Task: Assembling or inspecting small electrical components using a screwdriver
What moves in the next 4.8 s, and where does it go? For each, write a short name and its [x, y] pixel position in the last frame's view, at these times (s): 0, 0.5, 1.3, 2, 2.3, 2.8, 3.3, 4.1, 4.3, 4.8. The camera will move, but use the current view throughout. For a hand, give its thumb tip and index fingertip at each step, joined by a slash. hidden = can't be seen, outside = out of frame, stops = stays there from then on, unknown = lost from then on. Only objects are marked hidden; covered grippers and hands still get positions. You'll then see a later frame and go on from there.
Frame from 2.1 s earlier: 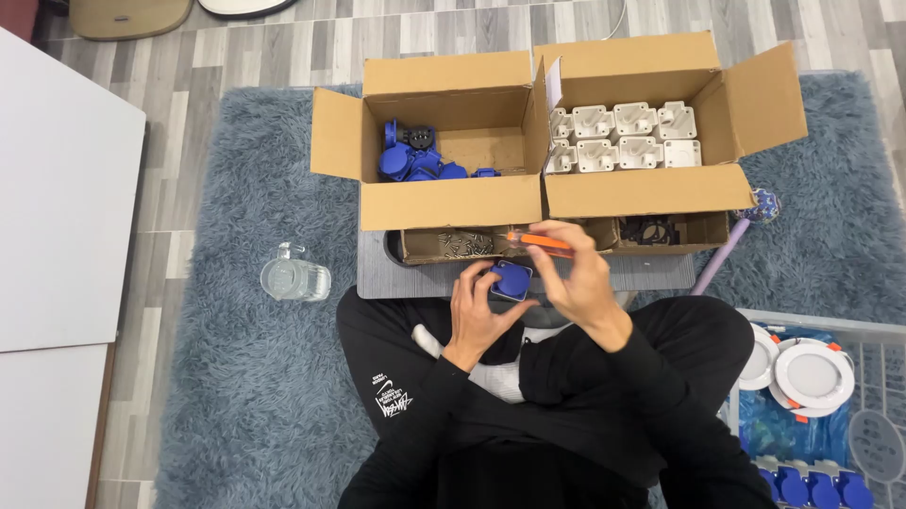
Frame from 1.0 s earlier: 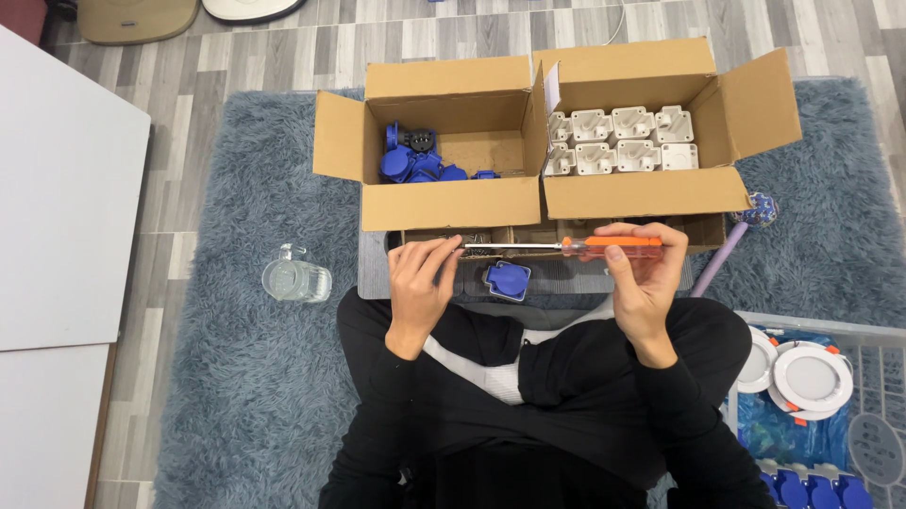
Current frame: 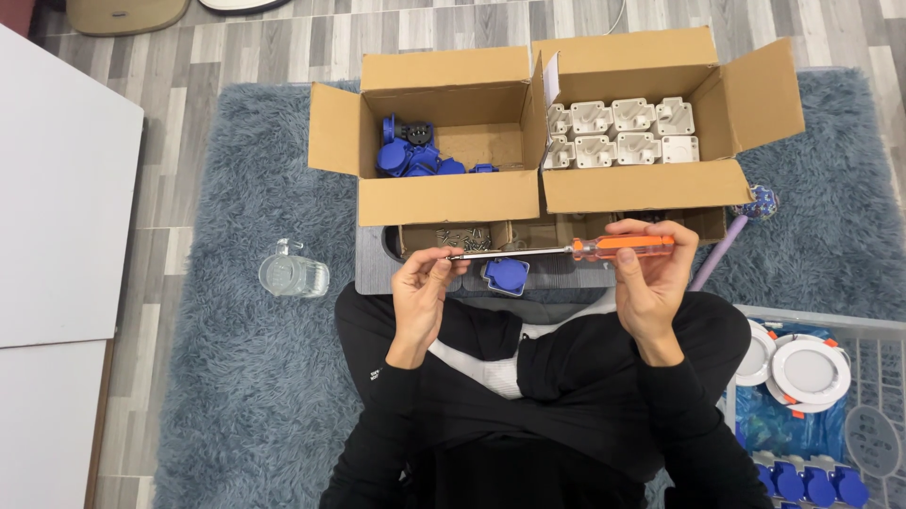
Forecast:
orange-handled screwdriver: [578, 249] [586, 245] [622, 252] [580, 237] [556, 245] [561, 244] [553, 243] [551, 247] [561, 245] [546, 252]
small metal screw: [456, 257] [467, 265] [530, 283] [529, 265] hidden hidden hidden hidden hidden hidden
left hand: [445, 257]/[449, 250] [461, 268]/[462, 262] [518, 304]/[498, 266] [528, 294]/[503, 264] stops
right hand: [625, 247]/[654, 230] [629, 237]/[659, 209] [651, 247]/[706, 206] [593, 236]/[630, 190] [573, 247]/[573, 201] [538, 240]/[559, 193] [546, 247]/[541, 204] [543, 254]/[538, 212] [536, 241]/[544, 200] [547, 260]/[529, 203]

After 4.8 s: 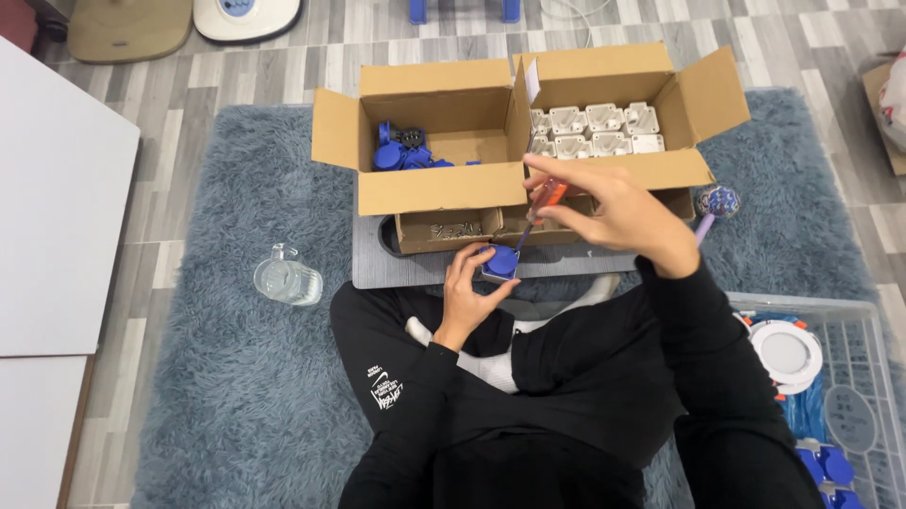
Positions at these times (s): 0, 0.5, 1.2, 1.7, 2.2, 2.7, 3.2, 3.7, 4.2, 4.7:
orange-handled screwdriver: [539, 205] [533, 205] [532, 204] [532, 199] [534, 205] [530, 201] [535, 199] [549, 199] [510, 219] [515, 221]
right hand: [541, 215]/[522, 159] [539, 209]/[515, 143] [518, 208]/[504, 163] [514, 204]/[513, 159] [532, 215]/[508, 168] [520, 207]/[509, 158] [519, 201]/[532, 149] [552, 194]/[579, 147] [513, 226]/[528, 206] [519, 223]/[534, 205]

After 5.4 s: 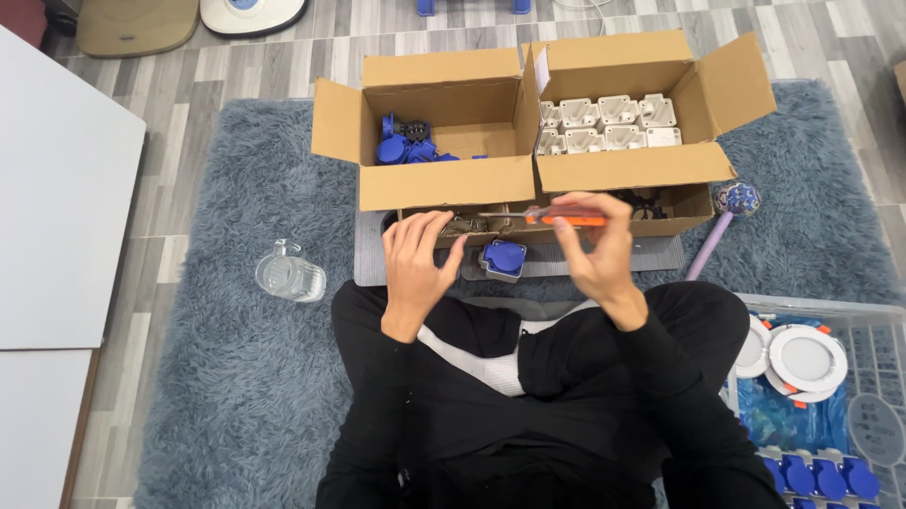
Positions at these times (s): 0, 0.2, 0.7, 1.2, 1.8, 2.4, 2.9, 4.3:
orange-handled screwdriver: [539, 215] [551, 213] [559, 215] [564, 214] [568, 219] [572, 239] [519, 275] [482, 230]
small metal screw: hidden hidden [455, 221] [457, 217] [452, 229] [471, 272] hidden hidden
left hand: [464, 236]/[452, 214] [466, 230]/[454, 207] [454, 223]/[456, 213] [448, 219]/[457, 212] [445, 233]/[452, 221] [498, 274]/[492, 239] [516, 288]/[526, 258] [507, 235]/[487, 203]
right hand: [557, 217]/[581, 199] [583, 213]/[611, 195] [596, 210]/[624, 195] [602, 208]/[632, 194] [617, 214]/[645, 199] [604, 227]/[631, 194] [497, 289]/[517, 243] [498, 276]/[511, 255]

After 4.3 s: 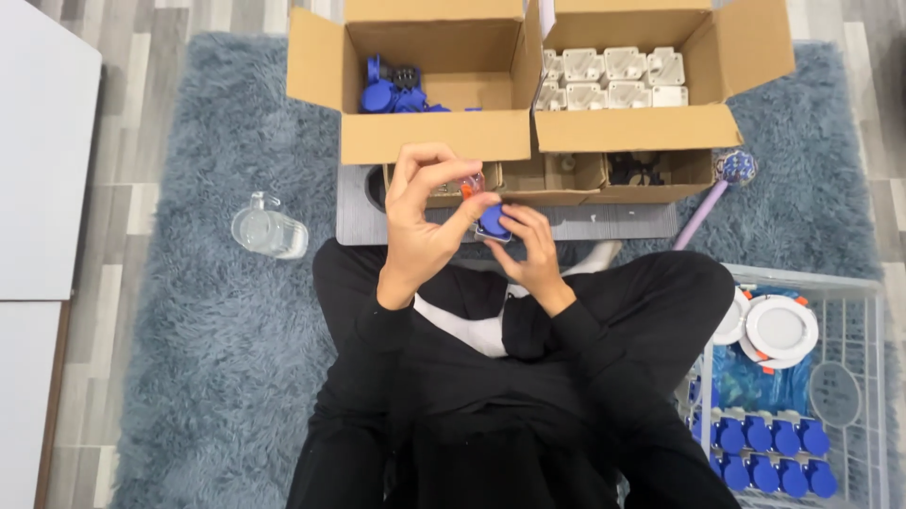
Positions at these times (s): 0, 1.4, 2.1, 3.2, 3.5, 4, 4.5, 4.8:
left hand: [496, 196]/[477, 159] [482, 197]/[496, 158] [500, 206]/[488, 157] [493, 198]/[499, 157] stops

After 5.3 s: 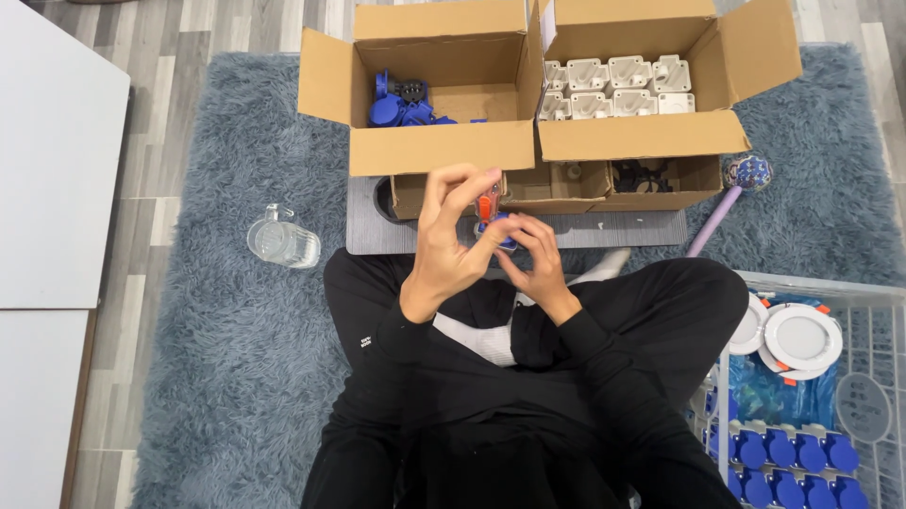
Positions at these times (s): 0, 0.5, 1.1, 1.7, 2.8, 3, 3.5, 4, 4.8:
orange-handled screwdriver: [487, 208] [484, 207] [490, 198] [495, 204] [415, 190] [427, 190] [415, 191] [350, 199] [301, 198]
blue-capped socket with white base: [500, 233] [500, 235] [497, 233] [502, 233] [493, 232] [493, 232] [492, 233] [480, 237] [480, 237]
small metal screw: hidden hidden hidden hidden hidden hidden hidden [462, 189] [420, 177]
left hand: [513, 220]/[496, 166] [509, 214]/[494, 168] [493, 203]/[502, 161] [501, 212]/[507, 168] [422, 190]/[361, 163] [436, 193]/[391, 162] [424, 192]/[369, 163] [343, 197]/[239, 189] [292, 197]/[186, 203]
right hand: [492, 249]/[507, 228] [493, 249]/[507, 227] [493, 249]/[505, 226] [494, 248]/[506, 225] [492, 248]/[503, 227] [492, 249]/[502, 228] [491, 249]/[501, 228] [478, 220]/[489, 189] [431, 190]/[422, 180]

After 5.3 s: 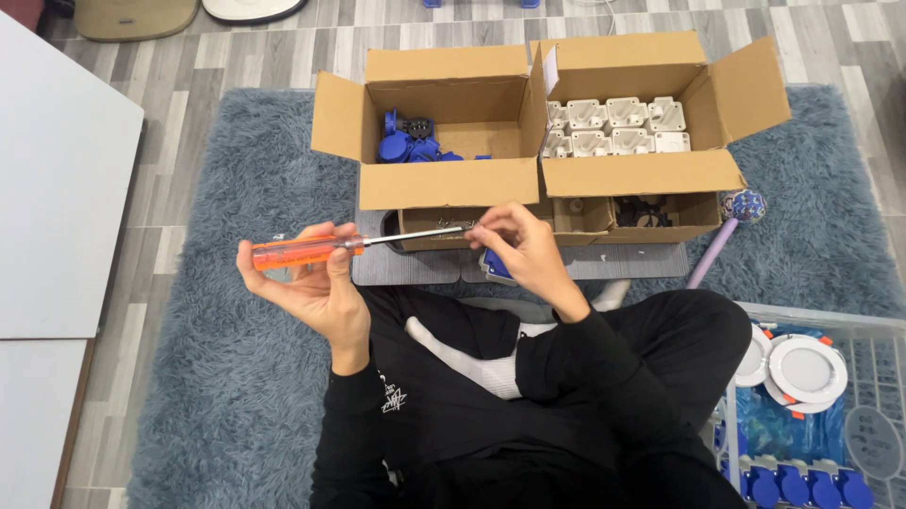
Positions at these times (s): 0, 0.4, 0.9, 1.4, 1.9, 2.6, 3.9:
orange-handled screwdriver: [350, 245] [373, 252] [377, 257] [390, 267] [458, 263] [511, 249] [526, 266]
blue-capped socket with white base: [495, 264] [495, 264] [495, 264] [506, 261] [518, 260] [517, 266] [519, 270]
small metal screw: [470, 228] [488, 240] [493, 252] [480, 273] [503, 276] hidden hidden
left hand: [337, 240]/[241, 243] [357, 250]/[259, 246] [362, 253]/[263, 247] [388, 262]/[294, 246] [469, 268]/[404, 228] [534, 257]/[521, 222] [542, 273]/[540, 237]
right hand: [476, 233]/[474, 220] [498, 244]/[497, 233] [497, 258]/[498, 243] [513, 290]/[498, 262] [500, 282]/[515, 245] [501, 283]/[516, 251] [503, 283]/[516, 255]

